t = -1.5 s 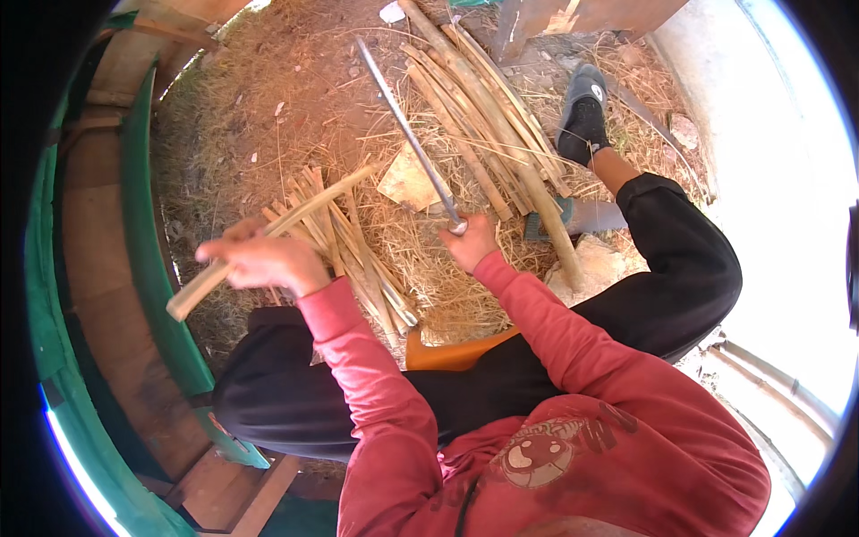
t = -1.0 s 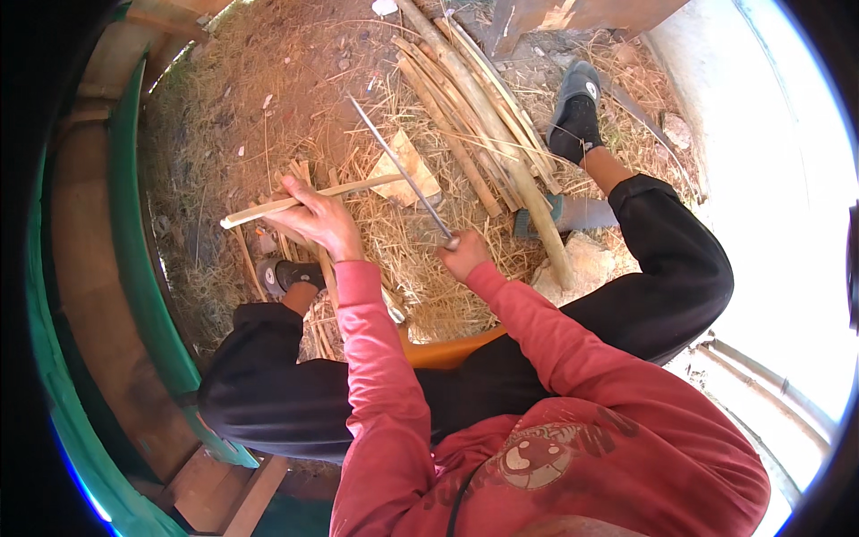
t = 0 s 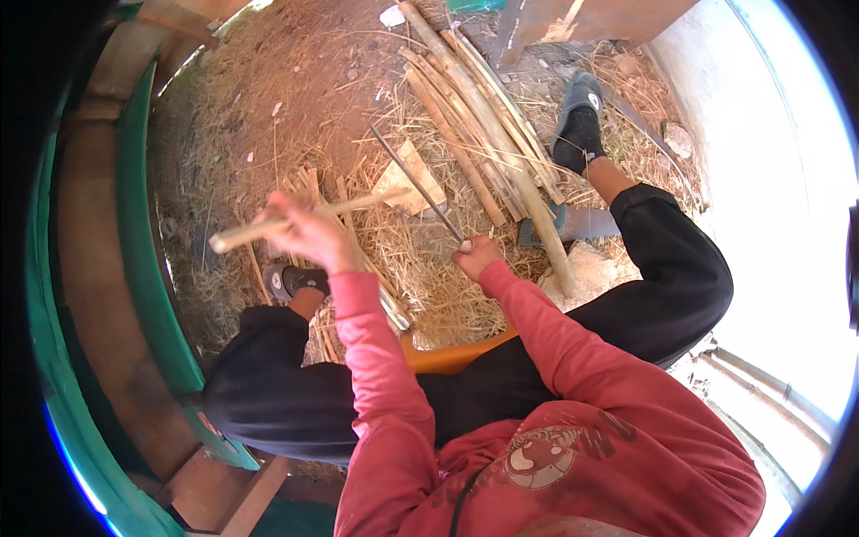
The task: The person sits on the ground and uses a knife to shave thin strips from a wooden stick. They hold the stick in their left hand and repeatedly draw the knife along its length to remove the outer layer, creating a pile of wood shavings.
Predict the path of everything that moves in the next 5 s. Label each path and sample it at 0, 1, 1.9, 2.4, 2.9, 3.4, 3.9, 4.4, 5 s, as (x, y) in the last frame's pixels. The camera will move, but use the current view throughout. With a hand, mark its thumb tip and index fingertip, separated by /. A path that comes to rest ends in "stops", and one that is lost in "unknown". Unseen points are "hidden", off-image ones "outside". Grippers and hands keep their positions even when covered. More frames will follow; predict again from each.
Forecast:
long machete knife: (421, 191) (456, 116) (541, 117) (563, 111) (482, 111) (474, 108) (476, 114) (439, 193) (442, 224)
split wooden stick: (313, 216) (302, 255) (337, 254) (337, 254) hidden hidden hidden hidden hidden
split wooden stick: (455, 148) (455, 148) (455, 148) (439, 141) (362, 104) (476, 152) (334, 144) (337, 160) (306, 186)
left hand: (267, 195)/(286, 210) (150, 273)/(186, 271) (425, 188)/(418, 188) (467, 213)/(450, 209) (234, 172)/(254, 169) (413, 224)/(399, 206) (289, 103)/(300, 122) (287, 132)/(304, 155) (202, 221)/(253, 184)
right hand: (454, 253)/(463, 252) (444, 206)/(446, 210) (504, 167)/(507, 180) (518, 160)/(521, 174) (461, 175)/(459, 190) (448, 201)/(449, 199) (450, 194)/(453, 202) (444, 238)/(457, 240) (459, 262)/(473, 257)

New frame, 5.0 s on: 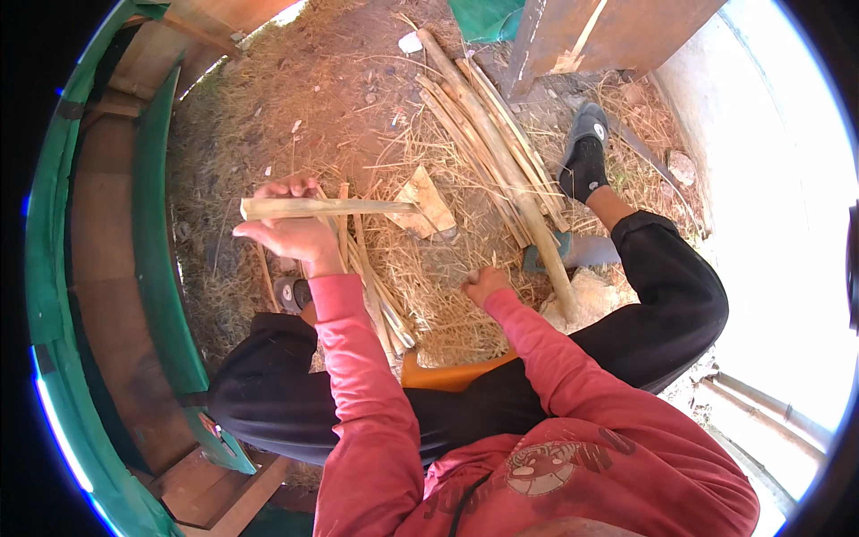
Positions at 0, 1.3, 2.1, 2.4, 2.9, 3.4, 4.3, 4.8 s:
long machete knife: (450, 248) (442, 241) (444, 230) (435, 243) (408, 187) (455, 220) (439, 172) (434, 217)
split wooden stick: (330, 207) (303, 248) (292, 262) (288, 271) (295, 301) (284, 277) (296, 270) (307, 294)
left hand: (226, 230)/(276, 200) (243, 240)/(275, 246) (269, 219)/(296, 230) (272, 196)/(296, 209) (253, 223)/(281, 233) (270, 227)/(293, 239) (272, 220)/(305, 228) (265, 231)/(295, 237)
right hand: (465, 285)/(478, 281) (469, 282)/(477, 279) (463, 279)/(472, 281) (453, 282)/(465, 287) (441, 265)/(457, 255) (463, 279)/(473, 275) (456, 272)/(468, 261) (463, 282)/(473, 277)

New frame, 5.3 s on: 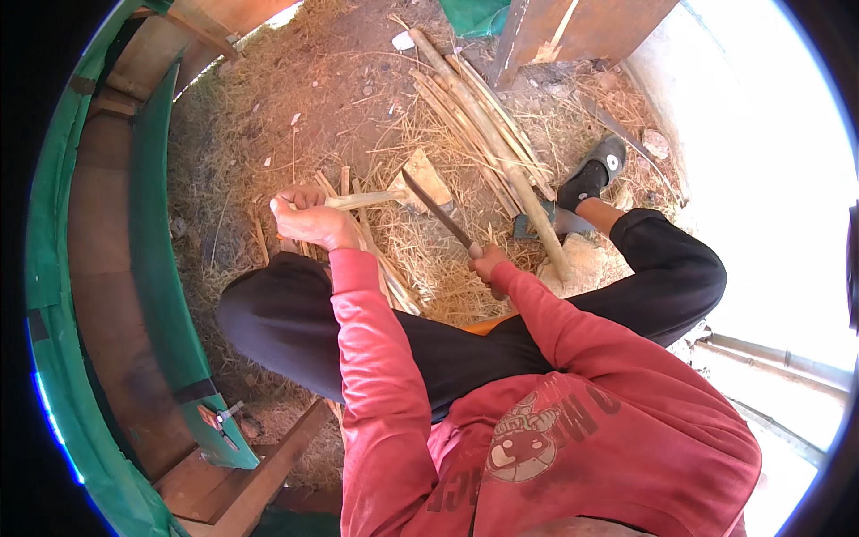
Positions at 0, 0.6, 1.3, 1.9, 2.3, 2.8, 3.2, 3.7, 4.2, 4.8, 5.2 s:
long machete knife: (443, 216) (516, 107) (454, 172) (426, 172) (423, 161) (421, 163) (445, 207) (436, 188) (437, 185) (406, 159) (455, 168)
split wooden stick: (344, 201) (343, 221) (345, 205) (363, 169) (373, 165) (361, 177) (363, 175) (359, 178) (358, 182) (358, 178) (389, 194)
left hand: (276, 198)/(301, 207) (164, 317)/(182, 321) (252, 231)/(282, 223) (283, 162)/(313, 166) (308, 145)/(333, 154) (290, 167)/(309, 178) (293, 172)/(308, 182) (284, 178)/(304, 185) (278, 178)/(302, 187) (278, 178)/(308, 175) (295, 197)/(323, 196)
right hand: (468, 265)/(476, 264) (474, 169)/(471, 174) (458, 233)/(469, 237) (456, 239)/(468, 240) (460, 234)/(468, 231) (450, 238)/(457, 236) (474, 252)/(484, 249) (465, 244)/(472, 241) (462, 241)/(466, 237) (441, 237)/(449, 230) (467, 232)/(473, 235)

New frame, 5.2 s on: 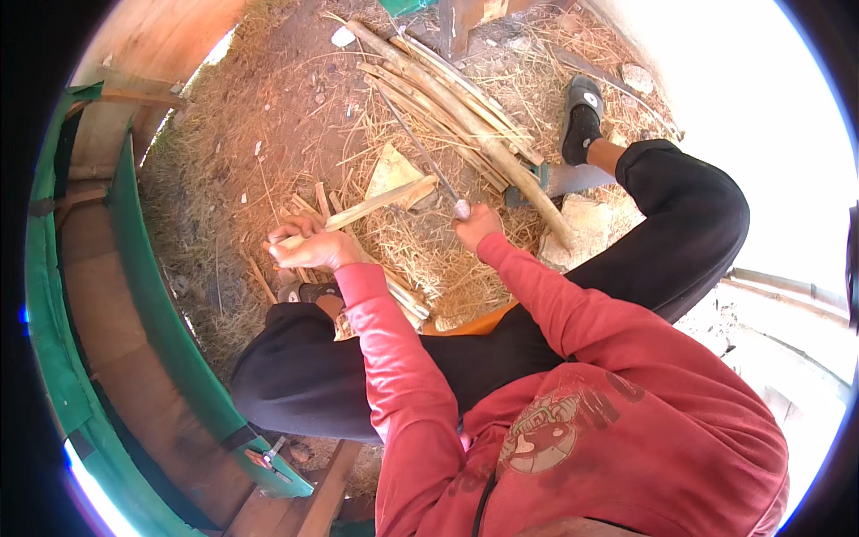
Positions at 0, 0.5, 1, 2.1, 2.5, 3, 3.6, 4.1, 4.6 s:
long machete knife: (425, 156) (390, 159) (383, 186) (426, 220) (416, 220) (381, 170) (414, 206) (406, 198) (410, 199)
split wooden stick: (356, 212) (322, 213) (318, 217) (315, 221) (309, 228) (304, 213) (308, 208) (309, 219) (307, 224)
left hand: (262, 247)/(291, 236) (246, 244)/(275, 241) (243, 246)/(268, 245) (229, 262)/(263, 254) (227, 272)/(258, 261) (226, 232)/(258, 224) (234, 216)/(263, 222) (240, 235)/(266, 241) (229, 260)/(253, 263)
right hand: (455, 221)/(462, 220) (439, 227)/(443, 225) (449, 244)/(450, 236) (442, 249)/(448, 243) (451, 256)/(455, 251) (426, 235)/(436, 235) (449, 244)/(459, 240) stops

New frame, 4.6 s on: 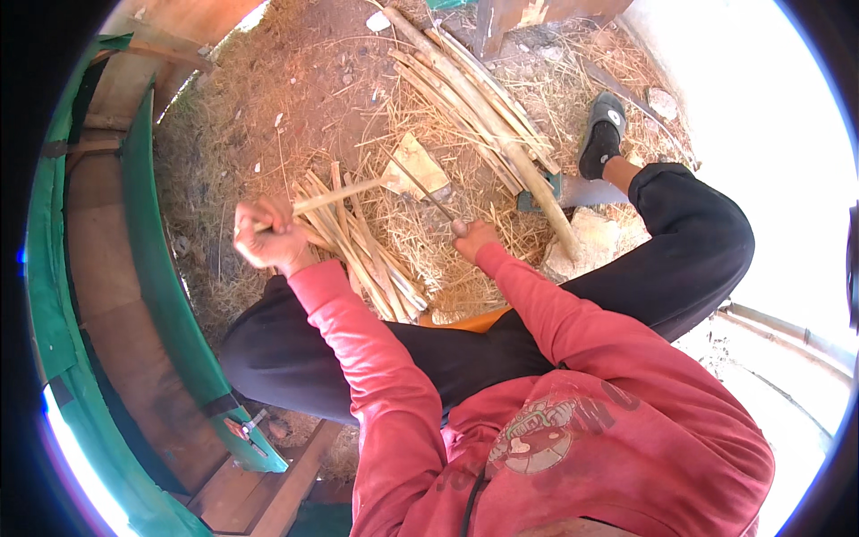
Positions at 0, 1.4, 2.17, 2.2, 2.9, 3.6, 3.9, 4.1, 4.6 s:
long machete knife: (424, 191) (475, 127) (516, 104) (519, 104) (529, 110) (545, 97) (541, 56) (489, 100) (430, 158)
split wooden stick: (322, 200) (246, 254) (364, 239) (368, 241) hidden hidden hidden hidden hidden
split wooden stick: hidden hidden hidden hidden (495, 102) (505, 118) (353, 127) (305, 180) (304, 179)
left hand: (239, 225)/(262, 231) (115, 309)/(133, 304) (371, 212)/(348, 190) (377, 219)/(358, 196) (423, 218)/(412, 209) (503, 141)/(518, 123) (289, 86)/(294, 71) (187, 151)/(195, 134) (215, 173)/(253, 177)
right hand: (453, 239)/(470, 233) (475, 194)/(483, 188) (508, 159)/(525, 159) (513, 157)/(529, 156) (542, 161)/(557, 154) (542, 164)/(544, 171) (539, 165)/(546, 167) (504, 196)/(514, 196) (464, 239)/(483, 233)

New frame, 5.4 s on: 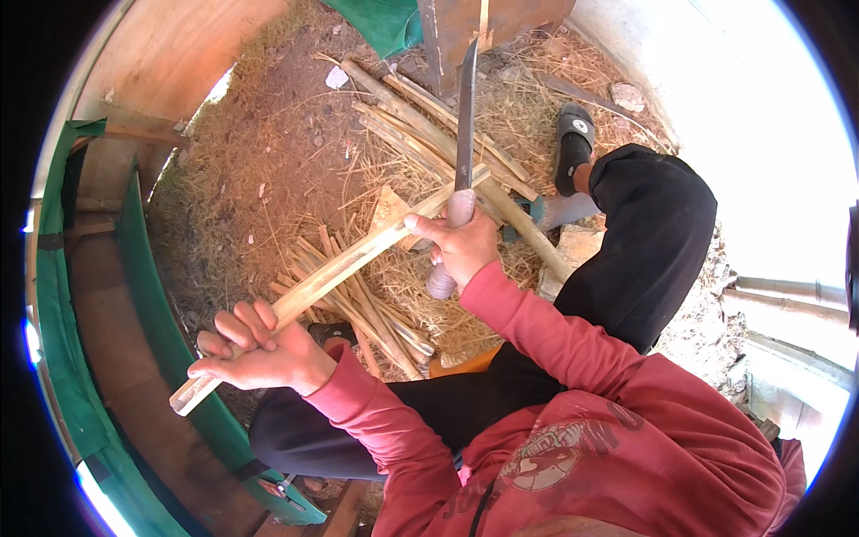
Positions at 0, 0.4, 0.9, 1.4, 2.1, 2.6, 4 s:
long machete knife: (464, 145) (410, 185) (398, 218) (403, 230) (385, 247) (376, 215) (361, 228)
split wooden stick: (336, 271) (305, 251) (306, 238) (333, 241) (287, 257) (295, 244) (301, 246)
left hand: (187, 371)/(231, 351) (241, 271)/(277, 264) (253, 229)/(291, 237) (272, 233)/(310, 237) (247, 244)/(283, 246) stops
right hand: (413, 218)/(437, 221) (437, 267)/(447, 259) (441, 278)/(453, 271) (454, 286)/(459, 275) (444, 300)/(446, 285) (447, 290)/(449, 277) (441, 294)/(441, 279)

